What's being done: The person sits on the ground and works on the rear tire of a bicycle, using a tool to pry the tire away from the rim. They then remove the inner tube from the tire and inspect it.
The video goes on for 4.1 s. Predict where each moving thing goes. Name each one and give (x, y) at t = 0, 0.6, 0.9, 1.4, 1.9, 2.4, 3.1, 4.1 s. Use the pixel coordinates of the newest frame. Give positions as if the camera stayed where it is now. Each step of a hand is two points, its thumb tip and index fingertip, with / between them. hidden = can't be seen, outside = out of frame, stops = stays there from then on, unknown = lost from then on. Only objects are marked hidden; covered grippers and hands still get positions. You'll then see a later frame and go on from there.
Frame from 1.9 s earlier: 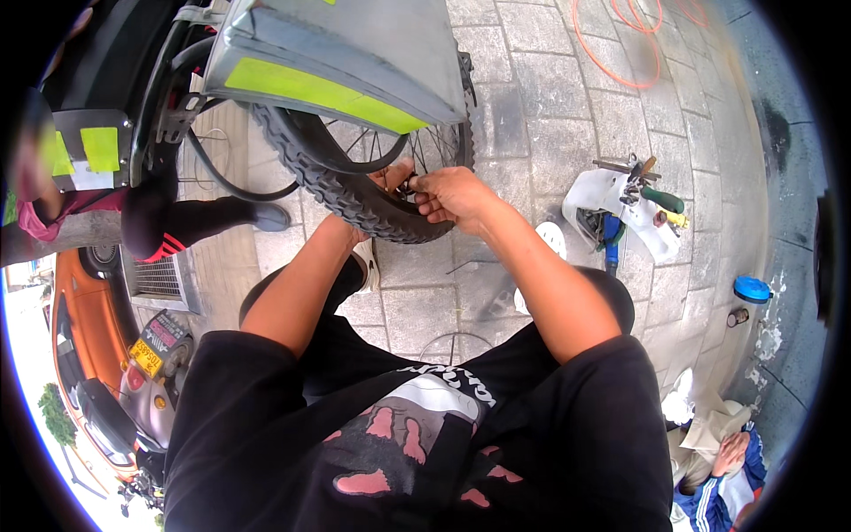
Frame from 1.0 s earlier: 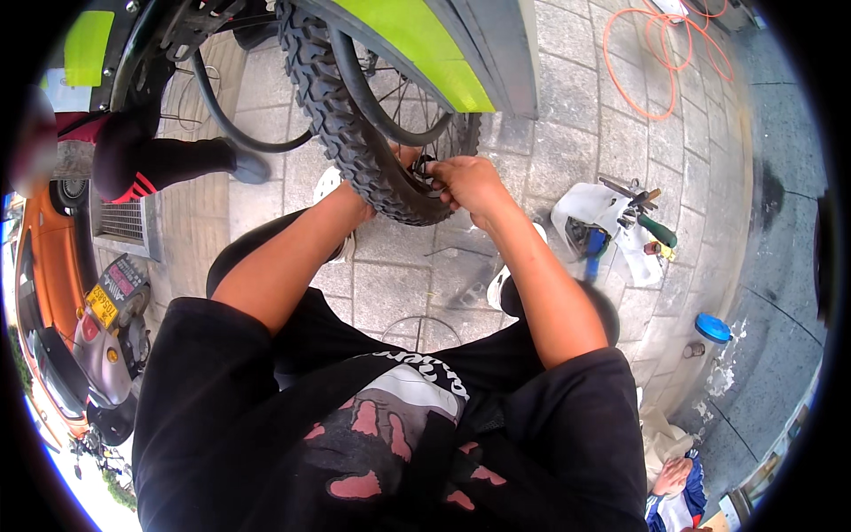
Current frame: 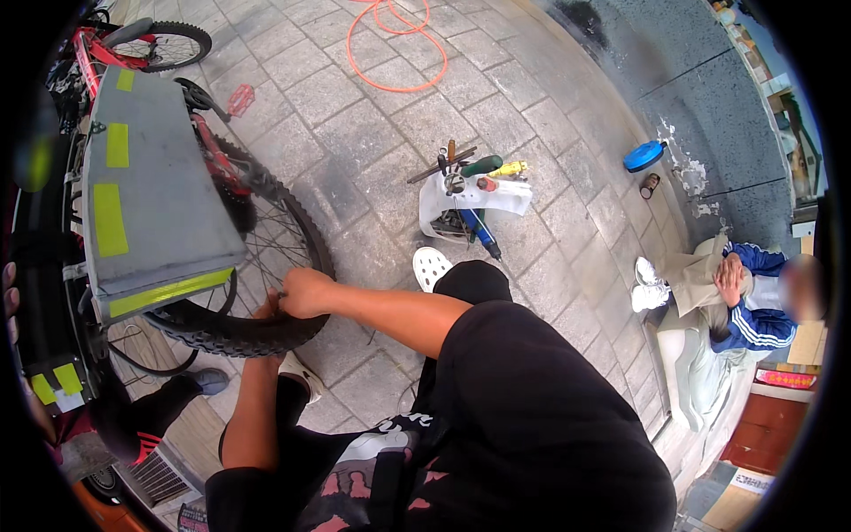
small round metal spoke wrench: (281, 301) (273, 303) (245, 305) (260, 307) (283, 306) (284, 302) (265, 309) (276, 306)
left hand: (269, 291)/(283, 294) (251, 307)/(263, 307) (235, 305)/(257, 307) (242, 307)/(263, 295) (277, 283)/(273, 305) (270, 287)/(278, 307) (260, 300)/(278, 300) (263, 294)/(277, 297)
right hand: (285, 300)/(297, 297) (282, 302)/(293, 308) (254, 308)/(269, 317) (268, 309)/(280, 316) (285, 299)/(296, 309) (287, 296)/(298, 304) (270, 307)/(288, 294) (276, 299)/(290, 299)

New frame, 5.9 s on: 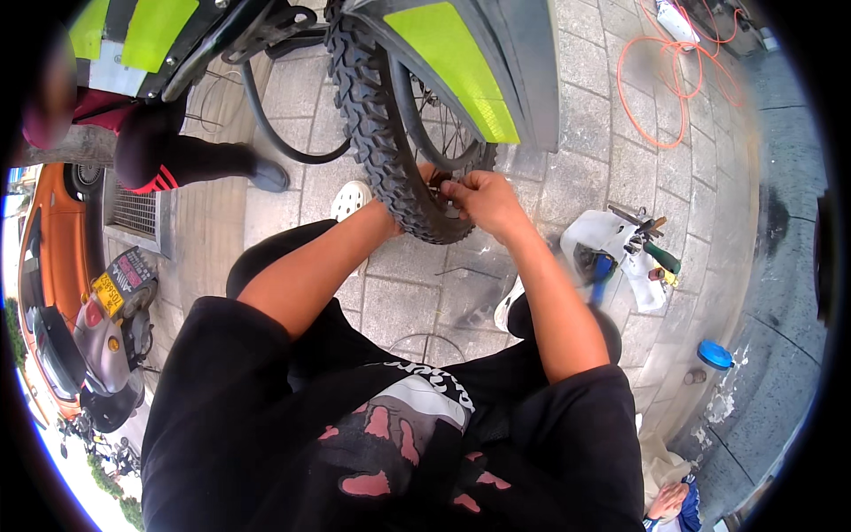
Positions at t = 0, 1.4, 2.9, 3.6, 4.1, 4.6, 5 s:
left hand: (444, 159)/(449, 177) (446, 154)/(440, 176) (419, 166)/(426, 177) (427, 160)/(423, 169) (429, 157)/(427, 173) (434, 154)/(441, 172) (429, 145)/(432, 163)

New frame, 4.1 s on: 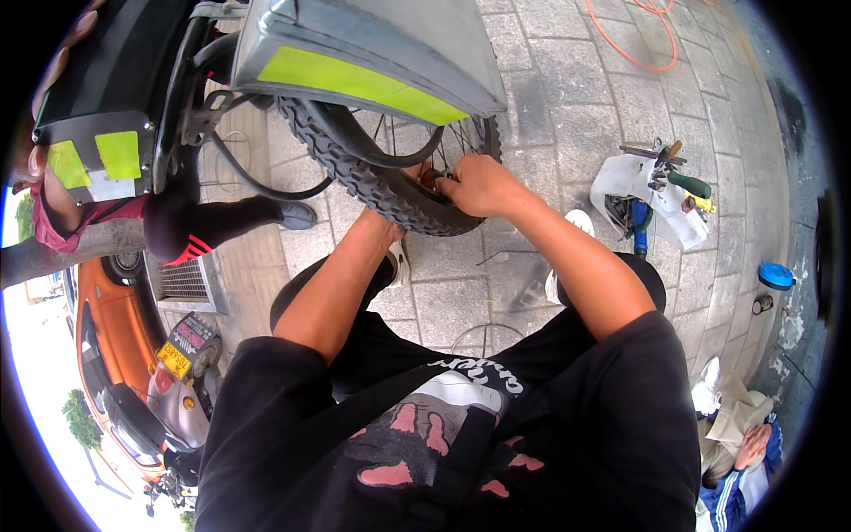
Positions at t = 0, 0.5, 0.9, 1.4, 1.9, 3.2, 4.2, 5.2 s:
left hand: (425, 156)/(427, 172) (426, 153)/(441, 168) (419, 146)/(429, 162) (423, 152)/(439, 165) (428, 147)/(450, 161) (440, 166)/(434, 163) (439, 173)/(447, 178) (427, 173)/(437, 177)
right hand: (442, 184)/(466, 192) (444, 183)/(455, 199) (449, 162)/(455, 177) (455, 172)/(463, 187) (450, 185)/(464, 191) (448, 188)/(467, 180) (448, 185)/(459, 201) (452, 182)/(449, 182)

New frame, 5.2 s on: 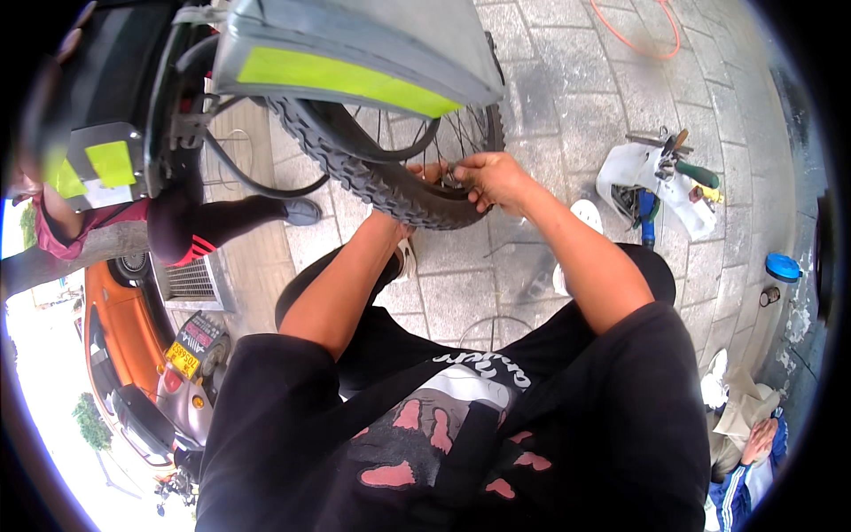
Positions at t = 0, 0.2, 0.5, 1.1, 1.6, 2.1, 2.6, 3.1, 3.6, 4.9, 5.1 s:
small round metal spoke wrench: (452, 176) (448, 171) (477, 146) (453, 178) (449, 180) (465, 157) (458, 174) (442, 174) (449, 178) (434, 168) (433, 168)
left hand: (432, 164)/(442, 168) (431, 146)/(444, 156) (433, 145)/(443, 153) (447, 157)/(454, 164) (437, 159)/(440, 176) (445, 156)/(439, 173) (443, 163)/(445, 171) (424, 160)/(435, 167) (445, 162)/(453, 175) (415, 154)/(446, 155) (414, 149)/(434, 158)
right hand: (458, 173)/(454, 173) (459, 170)/(455, 167) (470, 138)/(464, 138) (457, 165)/(468, 184) (452, 168)/(461, 186) (463, 151)/(481, 170) (461, 166)/(466, 177) (439, 175)/(465, 174) (450, 172)/(456, 188) (447, 175)/(451, 184) (451, 173)/(452, 181)

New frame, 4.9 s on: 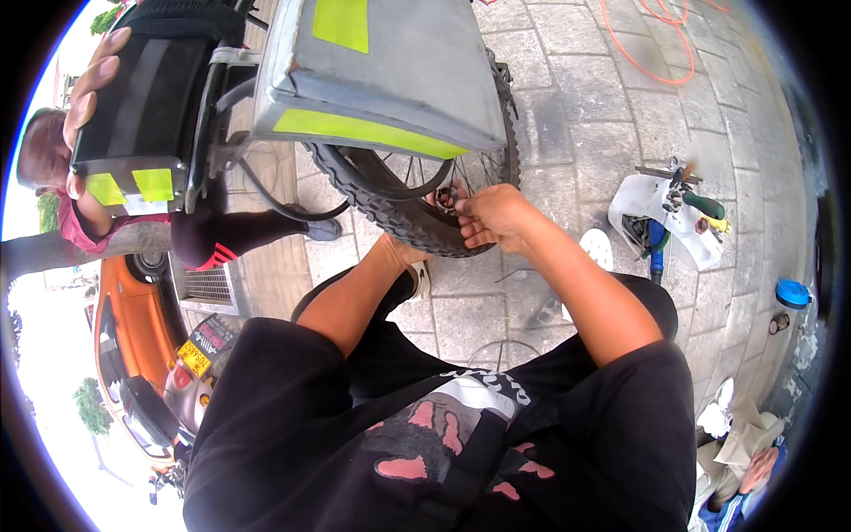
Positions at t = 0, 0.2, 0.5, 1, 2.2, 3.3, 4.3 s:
small round metal spoke wrench: (447, 198) (446, 198) (442, 195) (437, 199) (460, 199) (465, 205) (451, 204)
left hand: (429, 185)/(459, 186) (428, 179)/(448, 188) (430, 182)/(443, 190) (435, 180)/(444, 183) (450, 184)/(460, 194) (465, 190)/(455, 204) (454, 190)/(449, 197)
right hand: (458, 205)/(463, 214) (463, 203)/(464, 210) (460, 201)/(460, 208) (438, 192)/(460, 207) (465, 195)/(473, 208) (472, 202)/(481, 207) (457, 209)/(481, 216)

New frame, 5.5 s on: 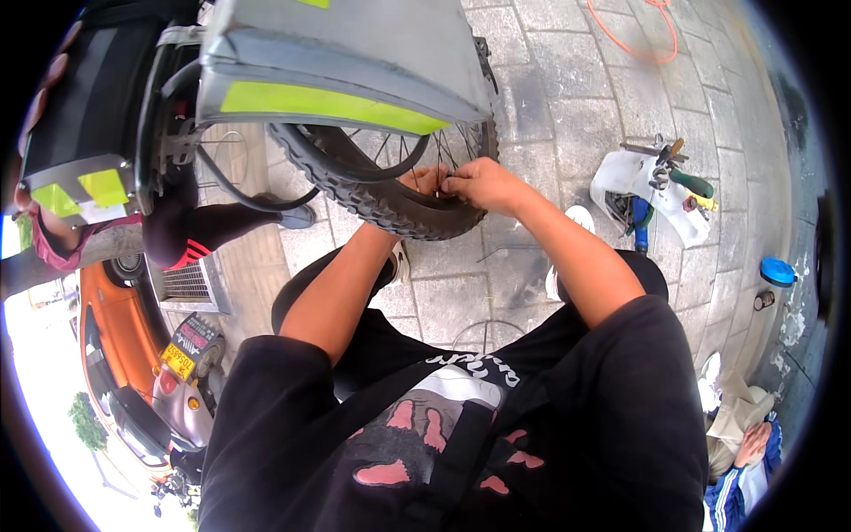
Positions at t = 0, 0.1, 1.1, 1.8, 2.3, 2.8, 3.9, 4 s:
small round metal spoke wrench: (444, 189) (442, 190) (449, 188) (458, 173) (449, 181) (452, 182) (434, 182) (432, 181)
left hand: (443, 177)/(442, 185) (442, 169)/(449, 182) (448, 170)/(449, 176) (432, 158)/(441, 168) (438, 165)/(444, 168) (439, 170)/(448, 169) (425, 176)/(432, 181) (420, 176)/(425, 179)
right hand: (444, 184)/(456, 199) (445, 184)/(455, 201) (452, 179)/(455, 190) (464, 171)/(469, 180) (457, 182)/(465, 190) (455, 183)/(467, 196) (444, 184)/(450, 195) (445, 181)/(449, 194)

